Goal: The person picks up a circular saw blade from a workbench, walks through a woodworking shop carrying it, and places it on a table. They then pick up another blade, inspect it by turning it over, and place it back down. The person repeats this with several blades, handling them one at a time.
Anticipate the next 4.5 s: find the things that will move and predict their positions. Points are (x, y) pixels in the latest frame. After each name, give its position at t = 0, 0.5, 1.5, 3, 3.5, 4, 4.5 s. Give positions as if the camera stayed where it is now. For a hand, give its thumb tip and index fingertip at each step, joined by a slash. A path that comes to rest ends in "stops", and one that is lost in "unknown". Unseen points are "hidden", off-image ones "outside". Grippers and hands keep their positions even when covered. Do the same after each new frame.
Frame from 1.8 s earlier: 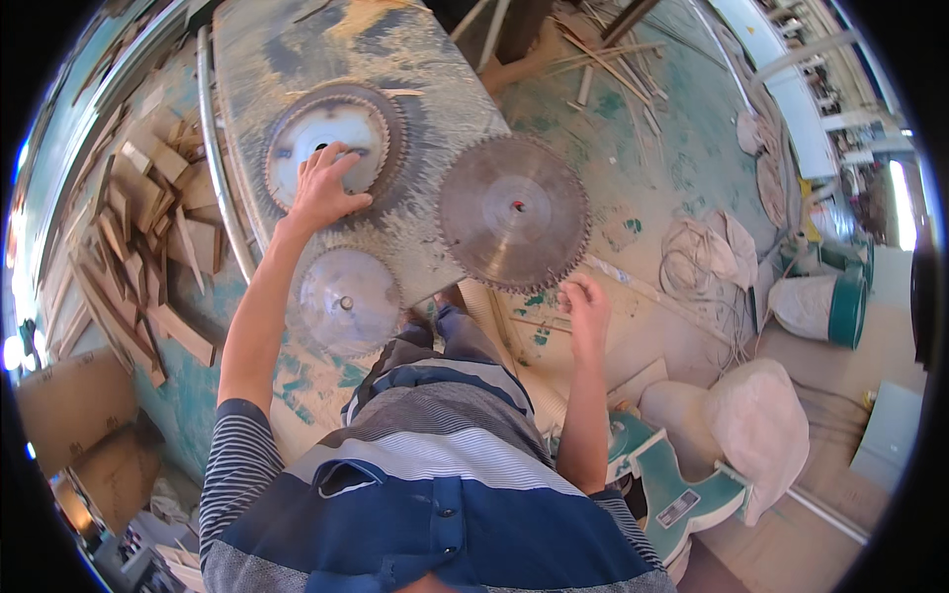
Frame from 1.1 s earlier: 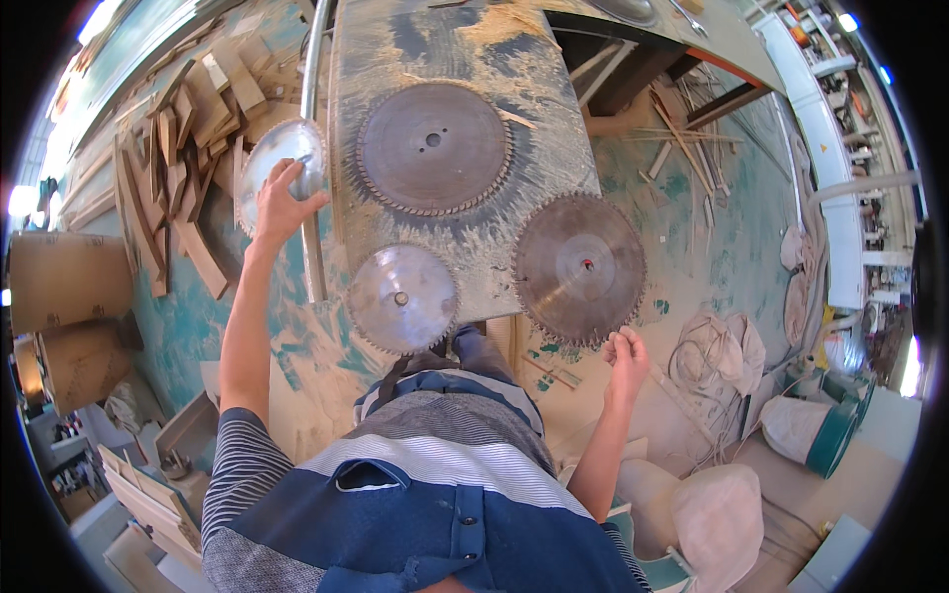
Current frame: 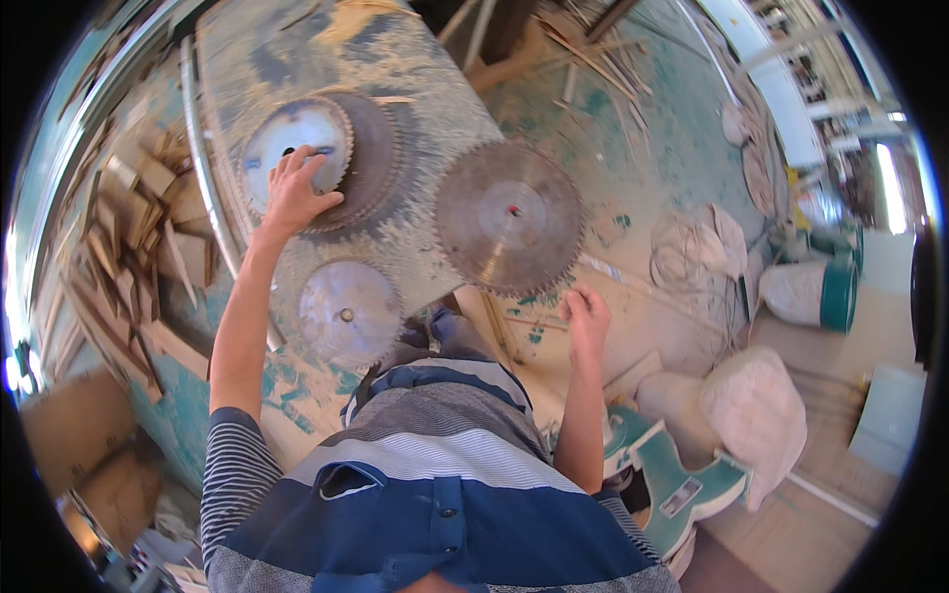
large steel circular saw blade: (509, 216) (509, 216) (508, 217) (368, 287) (307, 354) (202, 232) (226, 107)
left hand: (333, 198)/(321, 157) (344, 205)/(330, 159) (441, 239)/(435, 234) (274, 323)/(285, 299) (244, 384)/(258, 357) (166, 301)/(177, 277) (177, 156)/(189, 150)
right hand: (570, 293)/(571, 286) (566, 279)/(568, 271) (566, 239)/(577, 235) (454, 289)/(435, 270) (383, 335)/(367, 326) (579, 242)/(581, 233) (585, 200)/(591, 202)

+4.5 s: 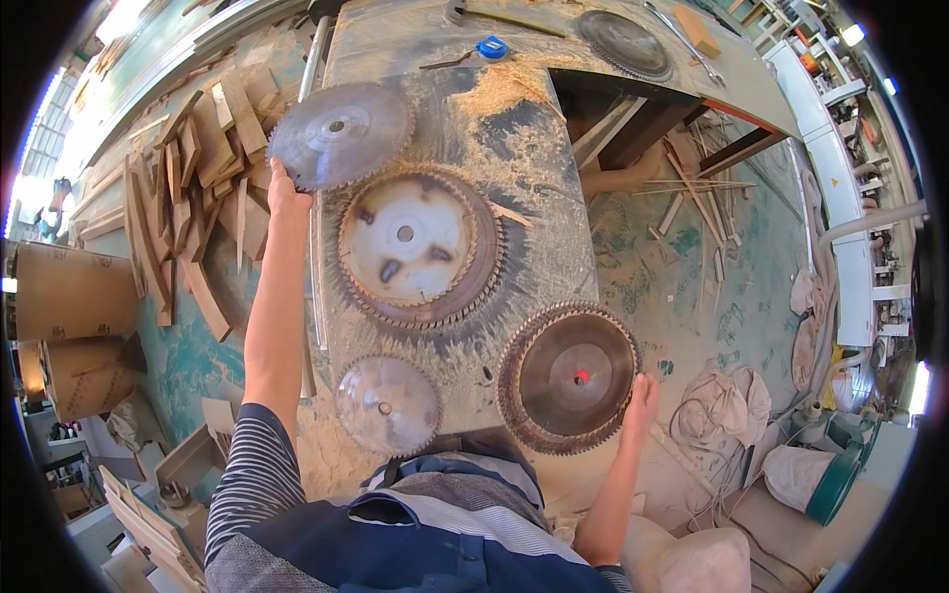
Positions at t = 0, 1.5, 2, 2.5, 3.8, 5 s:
large steel circular saw blade: (340, 132) (344, 208) (344, 208) (344, 208) hidden hidden
stack of dark saw blades with red center: (571, 378) (572, 370) (571, 370) (551, 418) (299, 586) outside
left hand: (273, 156)/(288, 153) (527, 408)/(536, 413) (534, 402)/(539, 408) (501, 446)/(504, 440) outside outside
right hand: (641, 378)/(645, 376) (631, 321)/(627, 327) (620, 311)/(617, 317) (628, 369)/(623, 368) (260, 550)/(267, 545) (288, 581)/(295, 578)

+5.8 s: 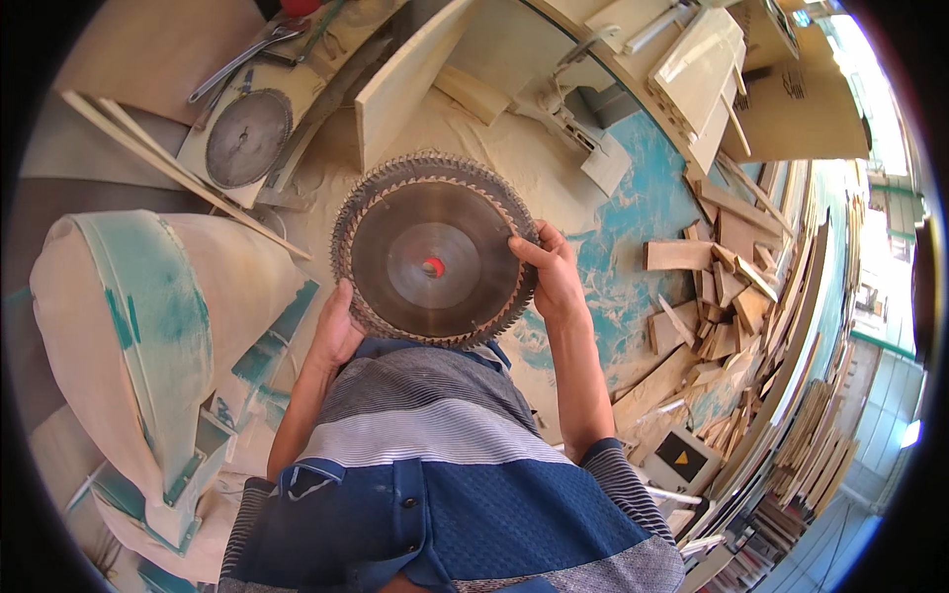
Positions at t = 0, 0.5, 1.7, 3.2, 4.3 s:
stack of dark saw blades with red center: (434, 254) (372, 261) (279, 155) (260, 142) (260, 142)
plywood board: (408, 82) (408, 82) (408, 82) (408, 82) (392, 52)
left hand: (341, 279)/(372, 267) (326, 297)/(349, 278) (252, 189)/(256, 194) (363, 240)/(348, 230) (339, 72)/(323, 71)
right hand: (513, 237)/(514, 227) (442, 210)/(444, 199) (315, 123)/(320, 123) (494, 163)/(492, 160) (458, 92)/(456, 96)

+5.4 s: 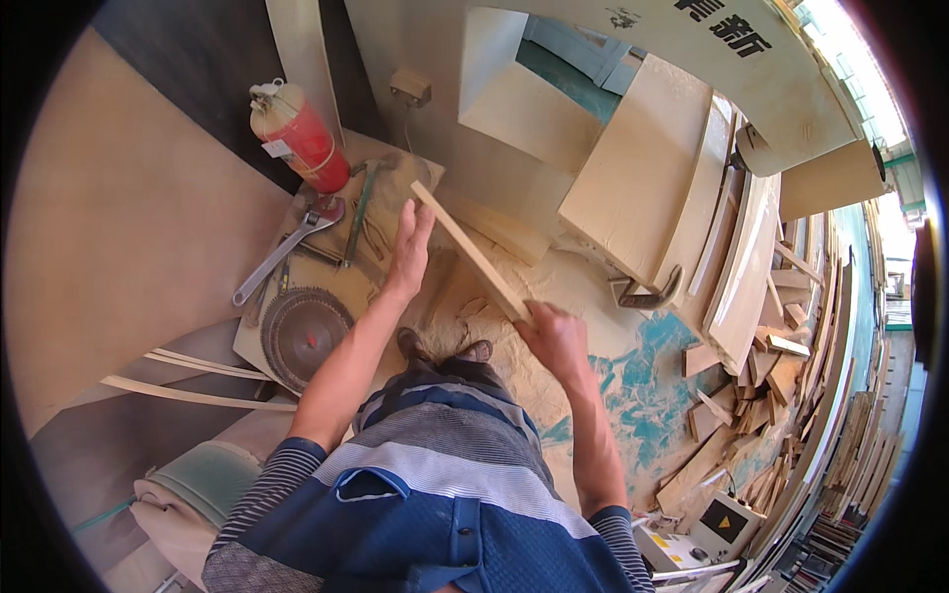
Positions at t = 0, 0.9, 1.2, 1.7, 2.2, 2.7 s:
plywood board: (467, 259) (511, 266) (502, 231) (503, 212) (498, 206) (492, 199)
left hand: (427, 210)/(418, 200) (481, 115)/(478, 132) (470, 78)/(467, 94) (458, 67)/(457, 83) (425, 91)/(423, 95) (412, 330)/(412, 336)
right hand: (523, 328)/(531, 308) (565, 355)/(578, 349) (549, 317)/(564, 311) (557, 276)/(569, 274) (544, 286)/(558, 288) (537, 379)/(542, 373)

